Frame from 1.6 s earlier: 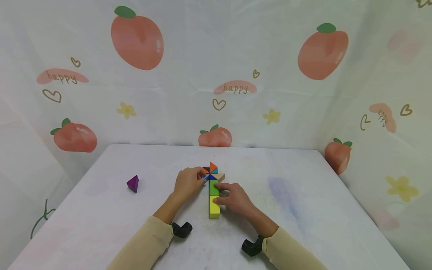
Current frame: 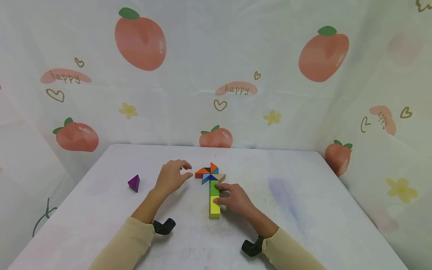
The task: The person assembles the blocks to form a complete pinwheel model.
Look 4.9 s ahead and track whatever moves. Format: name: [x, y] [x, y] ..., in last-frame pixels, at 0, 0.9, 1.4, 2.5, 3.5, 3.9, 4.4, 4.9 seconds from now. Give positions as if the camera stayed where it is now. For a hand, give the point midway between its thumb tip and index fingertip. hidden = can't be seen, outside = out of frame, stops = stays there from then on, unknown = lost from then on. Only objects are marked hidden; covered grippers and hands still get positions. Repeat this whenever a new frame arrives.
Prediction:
purple triangular block: [134, 183] [134, 183] [134, 182] [147, 186] [177, 184] [178, 185] [180, 185] [182, 187]
left hand: [189, 173] [151, 176] [141, 187] [142, 192] [169, 189] [170, 186] [178, 186] [180, 189]

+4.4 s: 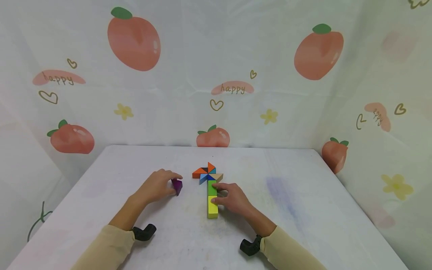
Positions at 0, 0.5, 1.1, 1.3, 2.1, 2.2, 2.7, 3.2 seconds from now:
purple triangular block: [177, 186] [179, 188] [191, 185] [195, 184] [199, 185] [200, 185] [203, 185] hidden
left hand: [176, 187] [178, 190] [188, 188] [193, 187] [196, 189] [197, 190] [201, 191] unknown

